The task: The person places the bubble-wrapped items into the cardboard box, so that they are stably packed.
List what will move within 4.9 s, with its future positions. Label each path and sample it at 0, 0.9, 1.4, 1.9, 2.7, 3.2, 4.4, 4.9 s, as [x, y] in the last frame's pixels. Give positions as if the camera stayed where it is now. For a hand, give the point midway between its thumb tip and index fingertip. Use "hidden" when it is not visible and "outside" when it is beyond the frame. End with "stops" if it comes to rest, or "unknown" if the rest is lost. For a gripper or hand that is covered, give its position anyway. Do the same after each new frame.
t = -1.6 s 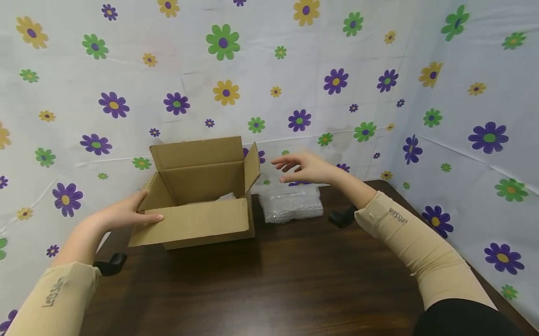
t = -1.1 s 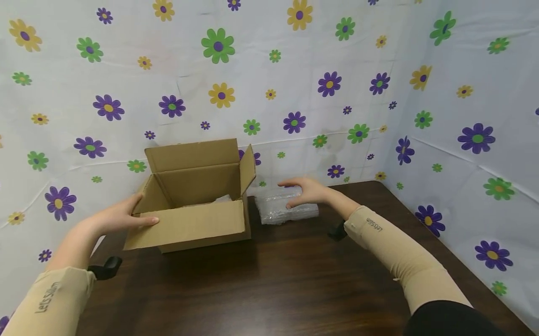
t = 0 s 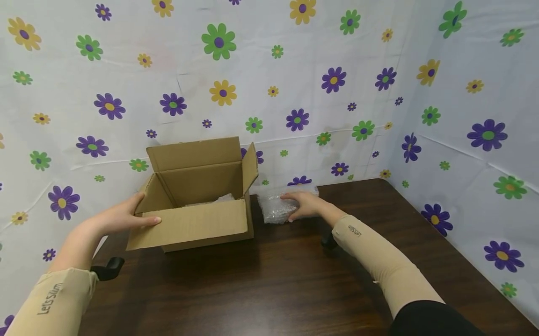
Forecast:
bubble-wrapped cylindrical item: [291, 207] [291, 208] [292, 206] [297, 202] [303, 199] [300, 199] [225, 175] [198, 165]
right hand: [284, 210] [284, 211] [285, 207] [290, 201] [295, 198] [292, 196] [214, 170] [186, 161]

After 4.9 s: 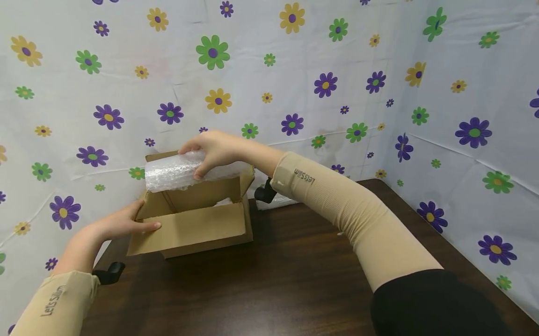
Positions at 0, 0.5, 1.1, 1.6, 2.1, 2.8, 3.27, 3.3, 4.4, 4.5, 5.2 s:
bubble-wrapped cylindrical item: [195, 170] [190, 172] [192, 181] [196, 182] [196, 183] [209, 203] stops
right hand: [184, 166] [179, 169] [183, 179] [187, 180] [188, 181] [192, 177] [188, 172] [189, 170] [274, 170] [275, 174] [283, 191]

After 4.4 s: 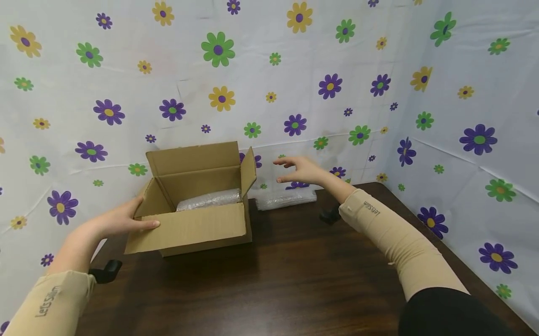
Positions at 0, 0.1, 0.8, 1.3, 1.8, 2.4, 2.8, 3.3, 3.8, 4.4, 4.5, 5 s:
right hand: [274, 170] [276, 174] [283, 191] [284, 196] [282, 197] [280, 198] [280, 198] [282, 196] [284, 190] [289, 191] stops

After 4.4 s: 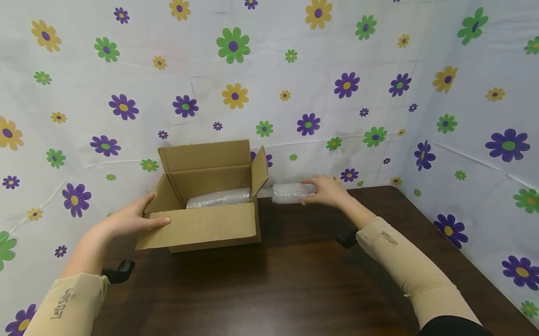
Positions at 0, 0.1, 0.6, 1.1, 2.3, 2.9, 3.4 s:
bubble-wrapped cylindrical item: [304, 192] [305, 193] [306, 196] [308, 199] [245, 181] [206, 162] [193, 173]
right hand: [300, 192] [301, 193] [302, 196] [306, 200] [245, 181] [204, 160] [189, 171]

